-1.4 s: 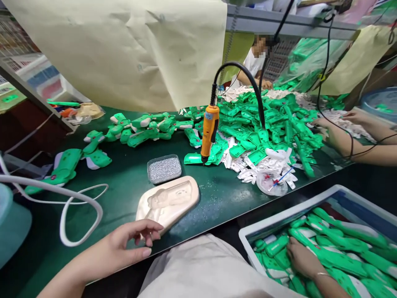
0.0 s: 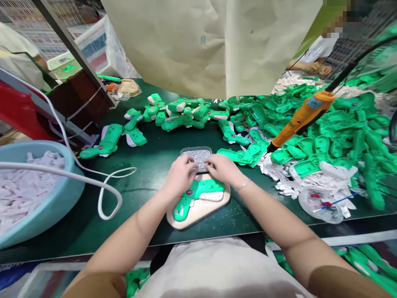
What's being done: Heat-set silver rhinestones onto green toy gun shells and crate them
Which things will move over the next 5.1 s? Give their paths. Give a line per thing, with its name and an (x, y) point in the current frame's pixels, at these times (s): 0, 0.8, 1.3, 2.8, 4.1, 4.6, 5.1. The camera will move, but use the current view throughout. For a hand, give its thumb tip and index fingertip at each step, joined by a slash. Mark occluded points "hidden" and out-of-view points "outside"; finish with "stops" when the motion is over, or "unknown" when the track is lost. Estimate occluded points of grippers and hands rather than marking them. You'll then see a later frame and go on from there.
left hand: (196, 171)/(198, 171) (195, 168)/(200, 168) (201, 186)/(201, 191) (204, 193)/(206, 197) (192, 163)/(198, 163) (183, 188)/(185, 189) (179, 198)/(188, 193)
right hand: (205, 168)/(203, 168) (208, 159)/(202, 159) (218, 173)/(218, 176) (208, 162)/(204, 163) (204, 157)/(200, 159) (206, 157)/(205, 162) (196, 193)/(192, 194)

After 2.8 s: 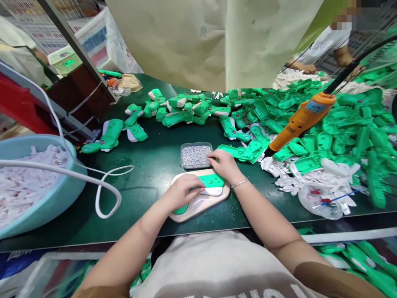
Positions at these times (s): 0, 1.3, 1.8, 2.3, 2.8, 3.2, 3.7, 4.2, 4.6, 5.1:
orange electric screwdriver: (301, 123) (301, 123) (301, 123) (301, 123) (301, 123) (301, 123) (251, 142) (239, 148) (261, 150) (242, 173)
green and white toy gun: (198, 187) (195, 188) (195, 188) (192, 188) (190, 190) (194, 189) stops
left hand: (202, 188)/(204, 191) (192, 158)/(197, 158) (182, 183)/(184, 184) (177, 192)/(187, 188) (180, 209)/(183, 200) (187, 184)/(187, 180) (198, 153)/(201, 154) (175, 186)/(178, 185) (179, 205)/(181, 207) (178, 208)/(179, 199)
right hand: (207, 158)/(203, 159) (203, 153)/(200, 154) (205, 153)/(204, 157) (195, 187)/(191, 189) (184, 197)/(182, 198) (270, 154)/(281, 144) (249, 159)/(230, 156) (239, 162)/(223, 163) (263, 169)/(230, 169) (240, 186)/(221, 183)

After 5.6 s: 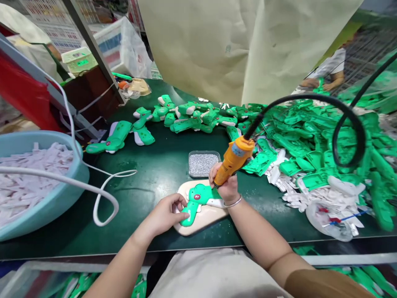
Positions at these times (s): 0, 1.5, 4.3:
orange electric screwdriver: (233, 161) (200, 167) (385, 136)
left hand: (188, 216)/(185, 208) (195, 209)/(191, 183) (235, 169)/(242, 162)
right hand: (235, 176)/(214, 177) (205, 183)/(189, 184) (311, 155)/(327, 147)

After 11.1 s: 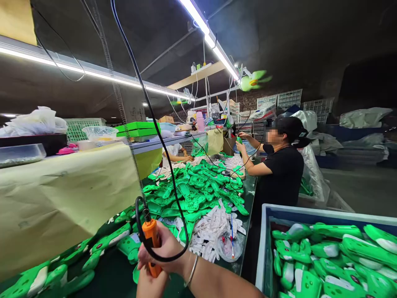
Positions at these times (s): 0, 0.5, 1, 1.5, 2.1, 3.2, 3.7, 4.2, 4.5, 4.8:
orange electric screwdriver: (152, 246) (150, 249) (148, 248) (157, 247) (156, 256) (162, 242) stops
left hand: (167, 261)/(158, 266) (168, 264)/(158, 270) (164, 266)/(156, 275) outside/(156, 274) outside outside outside outside outside outside
right hand: (128, 265)/(142, 237) (127, 270)/(140, 238) (128, 270)/(142, 238) (148, 242)/(154, 232) (147, 266)/(162, 257) unknown

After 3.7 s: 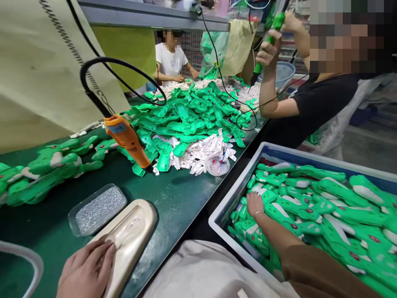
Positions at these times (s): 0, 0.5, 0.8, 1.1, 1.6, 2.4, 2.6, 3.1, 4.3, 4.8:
green and white toy gun: hidden (241, 209) (237, 208) (127, 240) (121, 256) (124, 256) (124, 256) (123, 254) (114, 259) (123, 251)
left hand: (112, 249)/(113, 246) (109, 253)/(111, 251) (122, 245)/(125, 236) (95, 241)/(127, 219) (113, 257)/(114, 236) (105, 224)/(111, 224) (105, 224)/(110, 223) (121, 236)/(124, 237) (103, 215)/(112, 214) (130, 251)/(134, 252)
right hand: (247, 202)/(242, 200) (238, 211)/(243, 209) (236, 200)/(229, 191) outside/(115, 258) (137, 253)/(120, 239) (111, 212)/(110, 219) (118, 207)/(112, 213) (142, 215)/(141, 221) (144, 233)/(146, 238) (116, 207)/(119, 208)

